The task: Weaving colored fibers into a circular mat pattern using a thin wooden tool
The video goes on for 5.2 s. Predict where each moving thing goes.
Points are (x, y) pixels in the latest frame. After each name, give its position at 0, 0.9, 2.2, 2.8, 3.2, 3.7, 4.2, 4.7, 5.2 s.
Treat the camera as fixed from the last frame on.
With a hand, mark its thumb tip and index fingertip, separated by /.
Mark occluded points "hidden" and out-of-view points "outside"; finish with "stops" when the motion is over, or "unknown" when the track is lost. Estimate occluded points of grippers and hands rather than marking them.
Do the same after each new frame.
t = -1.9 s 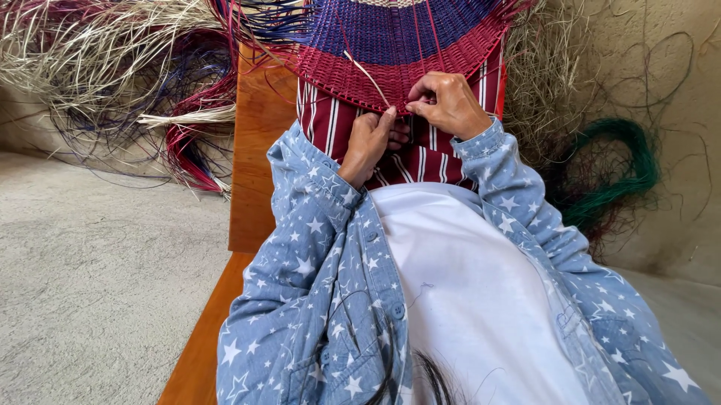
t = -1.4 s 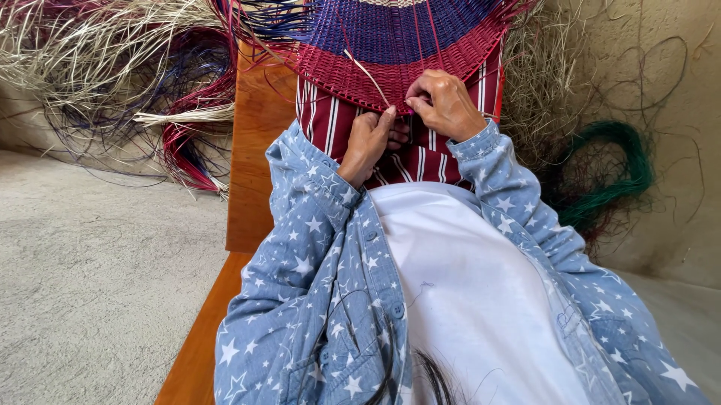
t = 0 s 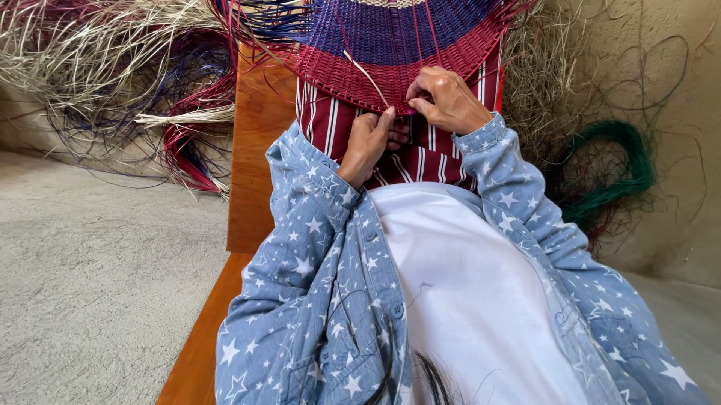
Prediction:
left hand: (393, 107)/(403, 127) (394, 107)/(403, 127) (396, 103)/(409, 113) (396, 106)/(404, 118) (397, 106)/(402, 119) (395, 106)/(401, 120) (396, 107)/(394, 124) (395, 105)/(400, 119) (396, 105)/(403, 118)

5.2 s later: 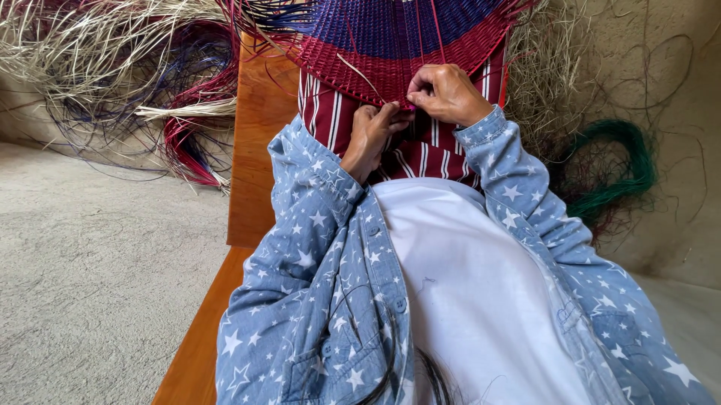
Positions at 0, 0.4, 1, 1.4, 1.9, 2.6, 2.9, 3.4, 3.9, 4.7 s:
thin pale wooden tool: (364, 77) (364, 78) (364, 77) (364, 78) (365, 79) (363, 79) (361, 87) (369, 81) (343, 80) (364, 70)
left hand: (400, 100)/(406, 113) (399, 101)/(405, 112) (399, 100)/(407, 111) (400, 100)/(401, 115) (399, 102)/(401, 114) (401, 100)/(398, 114) (411, 130)/(407, 147) (414, 97)/(410, 98) (374, 89)/(377, 89) (405, 104)/(399, 88)
right hand: (410, 92)/(411, 93) (411, 92)/(413, 93) (411, 96)/(412, 97) (414, 96)/(412, 98) (411, 99)/(410, 98) (411, 102)/(411, 97) (422, 86)/(418, 85) (424, 86)/(420, 75) (411, 99)/(411, 95) (409, 92)/(407, 86)

